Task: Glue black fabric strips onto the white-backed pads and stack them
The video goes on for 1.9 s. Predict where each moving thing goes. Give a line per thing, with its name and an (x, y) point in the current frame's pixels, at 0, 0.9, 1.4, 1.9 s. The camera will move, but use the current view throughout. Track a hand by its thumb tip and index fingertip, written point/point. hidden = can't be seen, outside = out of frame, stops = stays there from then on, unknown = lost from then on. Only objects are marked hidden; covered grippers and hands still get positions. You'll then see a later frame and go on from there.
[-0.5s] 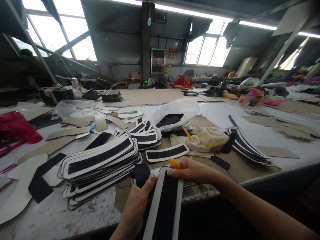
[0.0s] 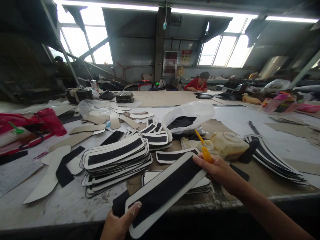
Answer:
yellow-handled glue brush: (208, 159) (211, 173) (209, 170) (210, 161)
white pad with black strip: (166, 191) (167, 191) (170, 187) (171, 199)
bunch of black fabric strips: (121, 203) (128, 196) (128, 191) (128, 186)
left hand: (137, 199)/(134, 193) (144, 196)/(139, 186) unknown
right hand: (193, 158)/(200, 167) (199, 162)/(203, 176) (197, 162)/(199, 168) (195, 162)/(199, 167)

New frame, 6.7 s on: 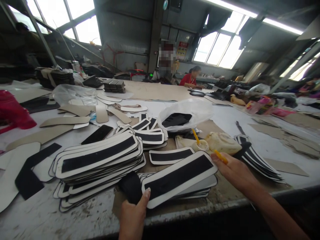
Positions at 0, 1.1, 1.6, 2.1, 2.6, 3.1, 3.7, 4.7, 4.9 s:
yellow-handled glue brush: (222, 158) (175, 166) (202, 155) (238, 164) (254, 207) (267, 209) (245, 201) (227, 232) outside
white pad with black strip: (179, 178) (175, 183) (175, 182) (176, 183) (190, 213) outside outside (179, 211) (179, 213)
bunch of black fabric strips: (131, 187) (130, 187) (130, 188) (130, 198) (130, 212) (140, 211) outside (151, 219) (148, 217)
left hand: (149, 187)/(146, 196) (148, 189)/(143, 201) (150, 189)/(145, 214) unknown
right hand: (212, 155)/(216, 165) (163, 165)/(160, 163) (190, 152)/(186, 151) (225, 160)/(221, 170) (227, 189)/(226, 195) (239, 195)/(235, 199) (228, 206)/(239, 216) (219, 220)/(213, 224) outside

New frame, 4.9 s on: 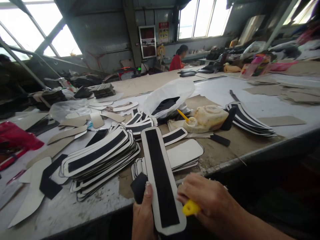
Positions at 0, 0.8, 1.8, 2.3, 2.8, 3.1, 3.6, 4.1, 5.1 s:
yellow-handled glue brush: (194, 206) (176, 209) (183, 172) (186, 157) (186, 149) (187, 153) (187, 154) (149, 199) (151, 199)
white pad with black strip: (162, 179) (155, 180) (154, 180) (156, 174) (156, 163) (158, 161) (154, 157) (161, 176) (158, 175)
bunch of black fabric strips: (139, 187) (134, 189) (133, 187) (132, 185) (121, 199) (116, 201) (105, 204) (109, 205) (109, 196)
left hand: (152, 182)/(155, 182) (146, 183)/(151, 184) (145, 182)/(150, 183) (144, 180)/(145, 177) (130, 188)/(136, 193) (132, 189)/(133, 191) (119, 189)/(129, 205) (125, 190)/(131, 194) (126, 188)/(131, 197)
right hand: (182, 194)/(179, 199) (168, 204)/(167, 212) unknown

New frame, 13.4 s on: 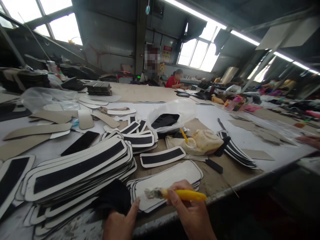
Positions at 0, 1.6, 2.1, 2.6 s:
yellow-handled glue brush: (175, 194) (201, 215) outside (178, 199)
single black fabric strip: hidden (169, 212) outside (161, 215)
right hand: (171, 191)/(170, 194) (188, 205)/(195, 223) outside (169, 206)/(178, 216)

